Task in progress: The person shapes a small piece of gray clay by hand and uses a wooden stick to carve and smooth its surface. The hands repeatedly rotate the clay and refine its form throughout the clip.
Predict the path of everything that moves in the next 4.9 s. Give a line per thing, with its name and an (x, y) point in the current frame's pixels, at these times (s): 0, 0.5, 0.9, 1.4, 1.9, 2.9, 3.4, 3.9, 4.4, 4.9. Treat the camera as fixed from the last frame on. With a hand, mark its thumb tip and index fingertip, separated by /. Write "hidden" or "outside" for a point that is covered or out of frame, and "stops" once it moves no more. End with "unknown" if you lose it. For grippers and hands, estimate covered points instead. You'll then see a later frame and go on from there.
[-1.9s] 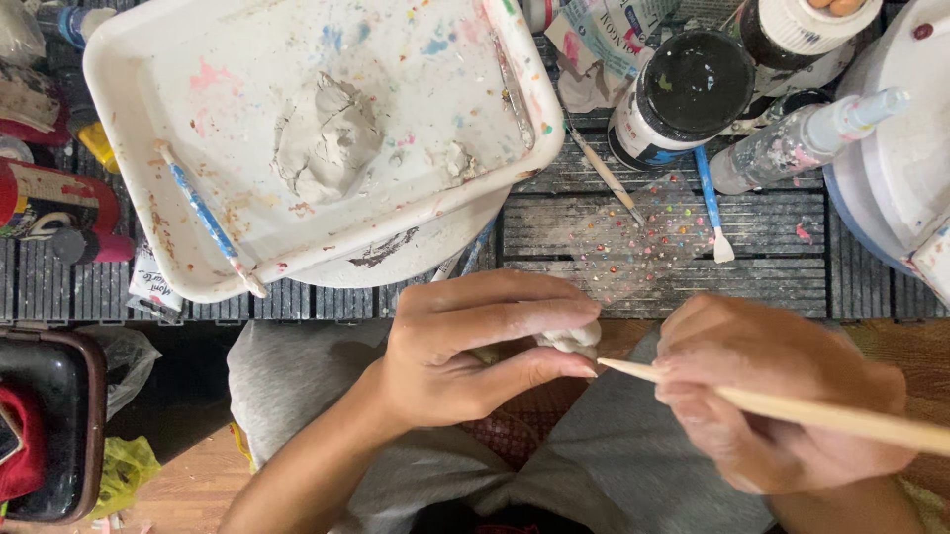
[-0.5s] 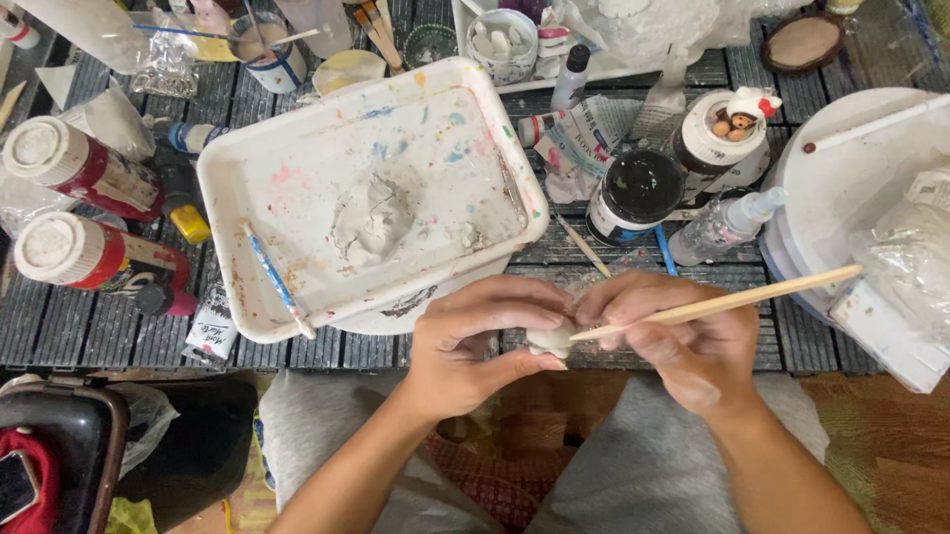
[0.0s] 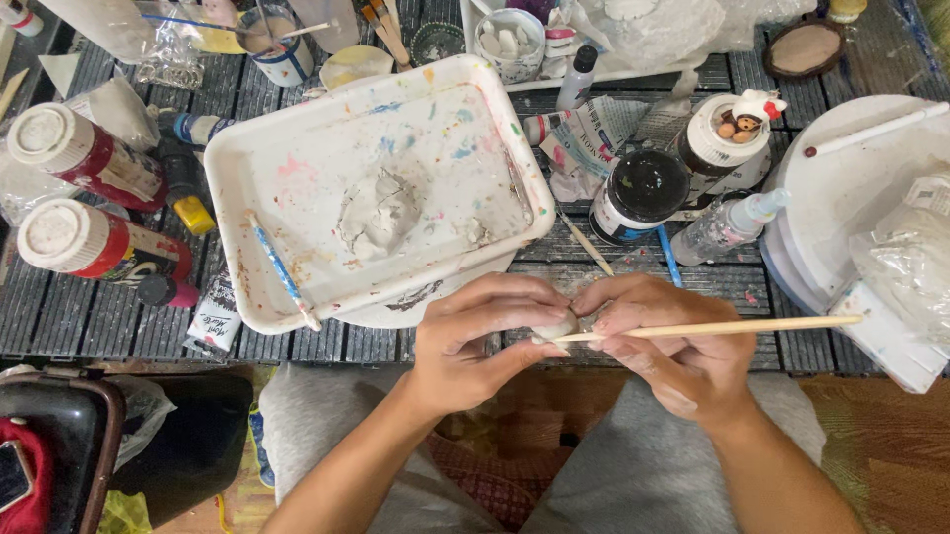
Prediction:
small gray clay figure: (555, 326) (555, 352) (556, 350) (555, 349) (559, 358) (557, 362) (580, 397) (580, 405) (580, 409) (591, 418)
wooden sculpting knife: (704, 329) (731, 350) (740, 370) (714, 412) (754, 394) (664, 464) (753, 403) (685, 316) (689, 328) (644, 306)
left hand: (555, 353)/(558, 317) (551, 372)/(554, 339) (555, 371)/(553, 334) (552, 368)/(552, 337) (560, 380)/(557, 331) (556, 371)/(557, 340) (587, 417)/(604, 370) (579, 435)/(597, 391) (580, 439)/(590, 392) (588, 447)/(611, 413)
right hand: (613, 347)/(613, 329) (627, 360)/(624, 342) (636, 385)/(633, 356) (606, 395)/(614, 360) (672, 394)/(669, 365) (590, 421)/(606, 399) (607, 395)/(636, 389) (596, 363)/(593, 357) (588, 377)/(595, 368) (588, 358)/(583, 364)

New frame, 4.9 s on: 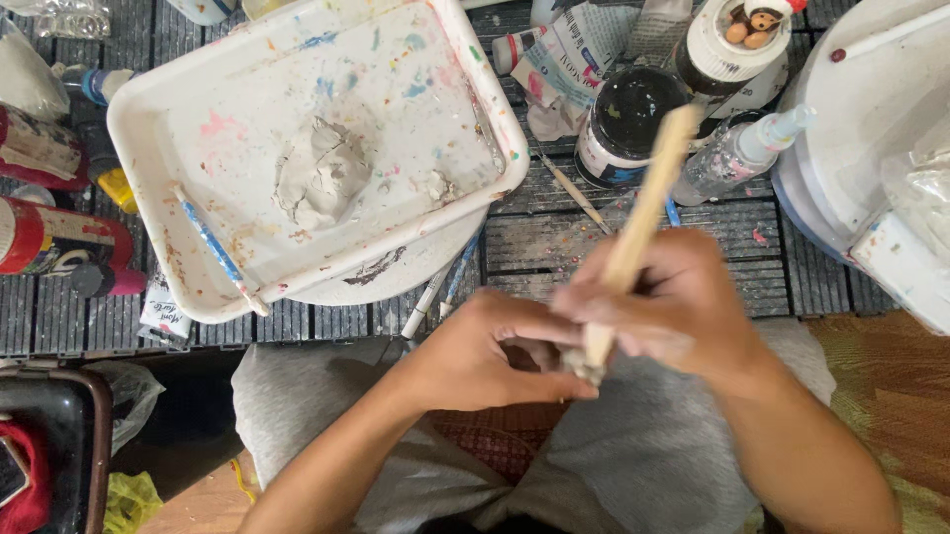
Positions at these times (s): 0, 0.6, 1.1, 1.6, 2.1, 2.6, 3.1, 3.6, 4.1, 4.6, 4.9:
small gray clay figure: (582, 363) (560, 321) (558, 341) (563, 340) (560, 340) (555, 337) (554, 330) (552, 332) (556, 334) (547, 331) (543, 313)
wooden sculpting knife: (638, 237) (723, 307) (707, 329) (711, 334) (694, 296) (691, 298) (697, 294) (719, 303) (737, 299) (697, 319) (734, 290)
left hand: (579, 394)/(603, 358) (558, 342)/(571, 293) (558, 347)/(561, 312) (561, 351)/(565, 306) (562, 341)/(553, 305) (561, 339)/(557, 304) (560, 344)/(553, 305) (558, 352)/(551, 307) (556, 344)/(552, 310) (554, 337)/(550, 301) (543, 327)/(533, 295)
right hand: (575, 301)/(571, 306) (624, 345)/(623, 320) (650, 376)/(636, 338) (653, 382)/(638, 341) (612, 319)/(600, 301) (620, 334)/(606, 308) (613, 324)/(605, 298) (644, 345)/(635, 315) (661, 336)/(667, 313) (634, 334)/(630, 300) (699, 310)/(664, 273)

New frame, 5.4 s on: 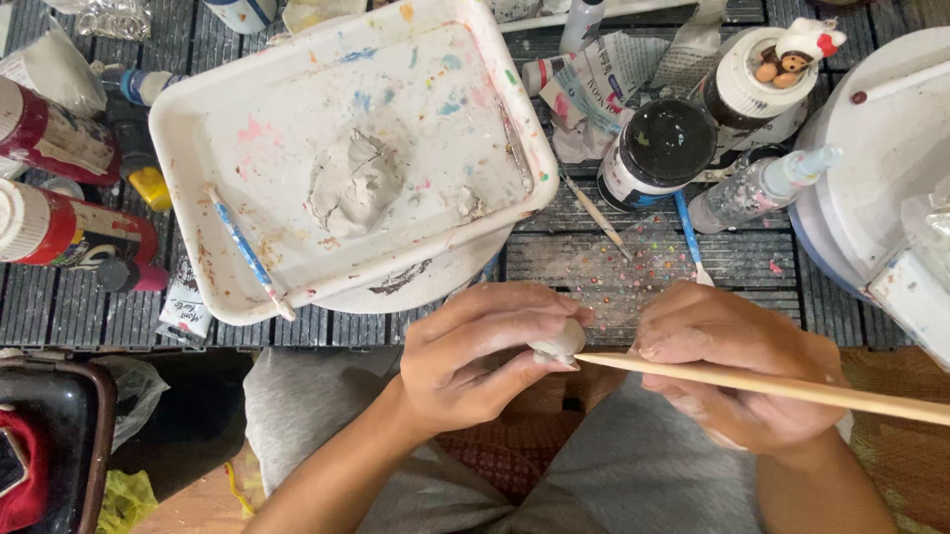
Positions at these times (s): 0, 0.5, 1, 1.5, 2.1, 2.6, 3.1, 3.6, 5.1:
small gray clay figure: (558, 340) (550, 329) (563, 349) (531, 329) (380, 199) (410, 202) (425, 237) (442, 238) (424, 206)
wooden sculpting knife: (764, 383) (754, 381) (759, 391) (772, 364) (529, 168) (466, 146) stops
left hand: (557, 355)/(556, 319) (566, 370)/(554, 308) (565, 371)/(568, 340) (541, 342)/(544, 319) (373, 217)/(361, 215) (426, 229)/(376, 184) (442, 262)/(397, 216) (460, 260)/(422, 211) (444, 227)/(402, 180)
right hand: (650, 380)/(662, 337) (652, 366)/(653, 338) (640, 379)/(646, 352) (695, 376)/(676, 368) (562, 168)/(532, 144) (481, 197)/(476, 179) (488, 193)/(485, 178) (492, 208)/(480, 195) (488, 167)/(477, 147)

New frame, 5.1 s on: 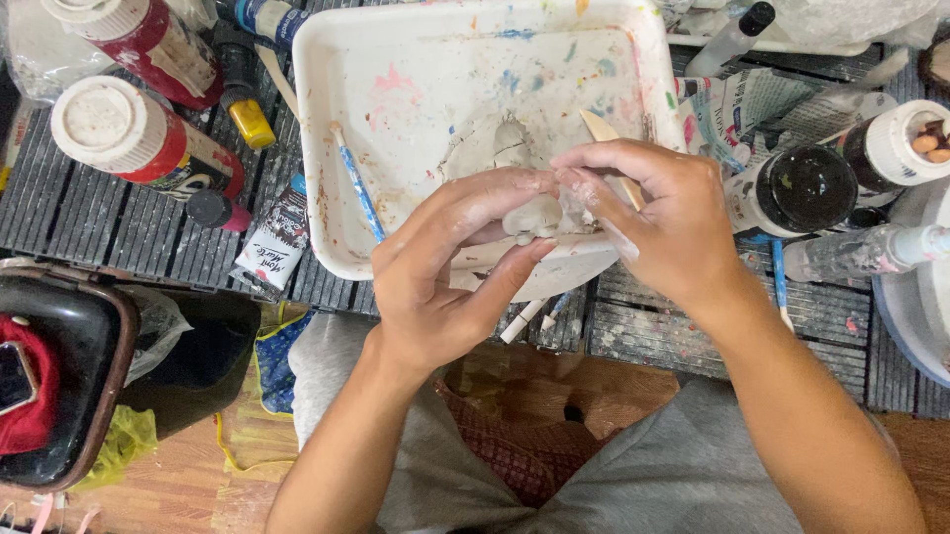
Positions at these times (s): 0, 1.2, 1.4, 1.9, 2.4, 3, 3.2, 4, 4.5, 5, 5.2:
small gray clay figure: (533, 218) (618, 354) (618, 355) (610, 377) (607, 412) (596, 394) (600, 367) (589, 353) (596, 331) (596, 335) (599, 352)
wooden sculpting knife: (617, 163) (617, 163) (617, 163) (617, 163) (617, 163) (617, 163) (617, 163) (617, 163) (826, 242) (786, 393) (762, 418)
left hand: (542, 242)/(524, 190) (606, 384)/(622, 322) (603, 386)/(622, 322) (597, 398)/(625, 305) (594, 426)/(640, 341) (587, 409)/(621, 339) (583, 382)/(611, 339) (570, 363)/(588, 340) (578, 356)/(582, 334) (594, 384)/(603, 353) (599, 397)/(607, 320)
right hand: (576, 185)/(567, 162) (640, 397)/(660, 353) (630, 400)/(655, 356) (652, 416)/(635, 364) (652, 452)/(642, 407) (629, 430)/(624, 398) (657, 410)/(654, 368) (580, 279)/(577, 208) (879, 249)/(859, 272) (803, 421)/(756, 386) (746, 445)/(722, 409)

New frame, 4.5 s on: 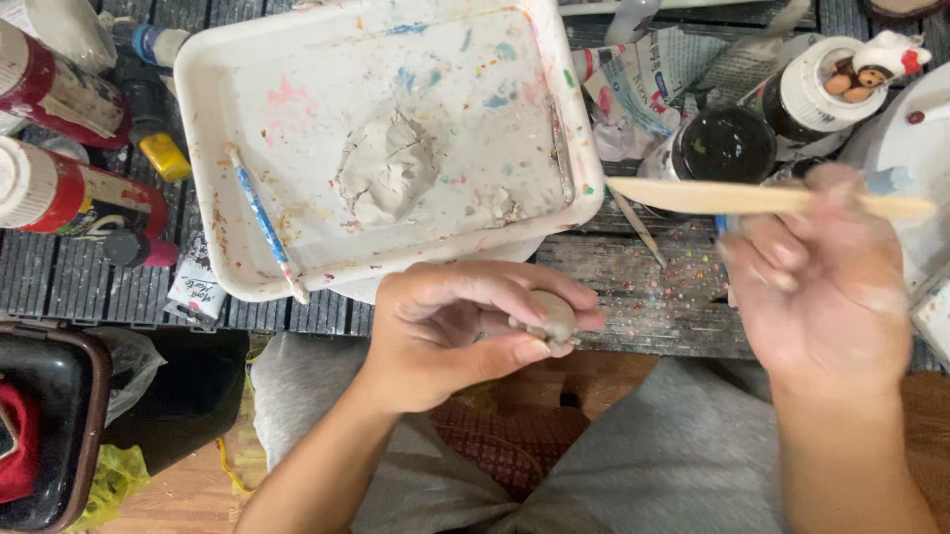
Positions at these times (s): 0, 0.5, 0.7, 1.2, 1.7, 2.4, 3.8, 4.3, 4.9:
small gray clay figure: (551, 322) (547, 327) (553, 345) (576, 372) (589, 375) (601, 380) (599, 390) (605, 401) (597, 374)
wooden sculpting knife: (769, 199) (745, 369) (725, 397) (710, 437) (626, 464) (746, 489) (776, 346) (777, 341) (763, 368)
left hand: (536, 349)/(536, 327) (551, 378)/(555, 345) (558, 391)/(556, 310) (572, 419)/(576, 343) (568, 414)/(574, 351) (565, 385)/(605, 323) (599, 430)/(619, 356) (595, 441)/(621, 374) (590, 384)/(598, 348)
right hand: (849, 196)/(831, 223) (789, 388)/(738, 356) (734, 419)/(706, 383) (682, 459)/(642, 399) (638, 486)/(666, 458) (797, 506)/(785, 462) (716, 382)/(680, 374) (761, 375)/(721, 366) (716, 385)/(693, 368)

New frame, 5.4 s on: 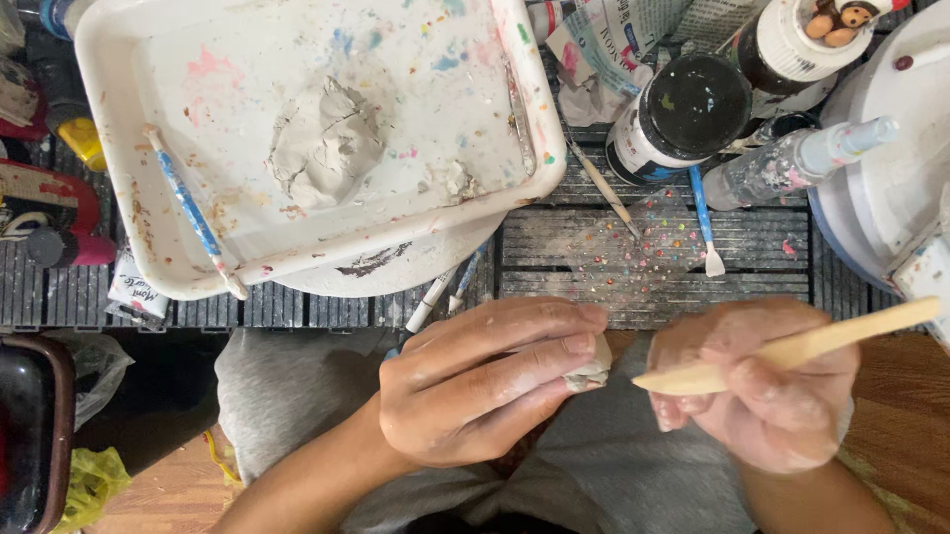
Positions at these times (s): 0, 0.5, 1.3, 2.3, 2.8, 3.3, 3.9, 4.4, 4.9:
small gray clay figure: (588, 365) (583, 372) (583, 401) (572, 402) (579, 408) (571, 403) (578, 390) (566, 410) (563, 423)
wooden sculpting knife: (787, 352) (771, 415) (761, 398) (761, 416) (736, 398) (759, 410) (761, 458) (746, 436) (744, 410)
left hand: (582, 377)/(581, 337) (590, 402)/(581, 342) (584, 418)/(576, 384) (578, 438)/(558, 381) (579, 453)/(559, 400) (571, 433)/(557, 394) (564, 442)/(567, 385) (571, 457)/(582, 405) (567, 462)/(578, 428)
right hand: (745, 376)/(715, 354) (695, 404)/(694, 388) (705, 422)/(680, 378) (724, 454)/(708, 405) (681, 427)/(669, 403) (714, 438)/(706, 409) (681, 476)/(692, 430) (677, 455)/(683, 407) (679, 446)/(674, 404)

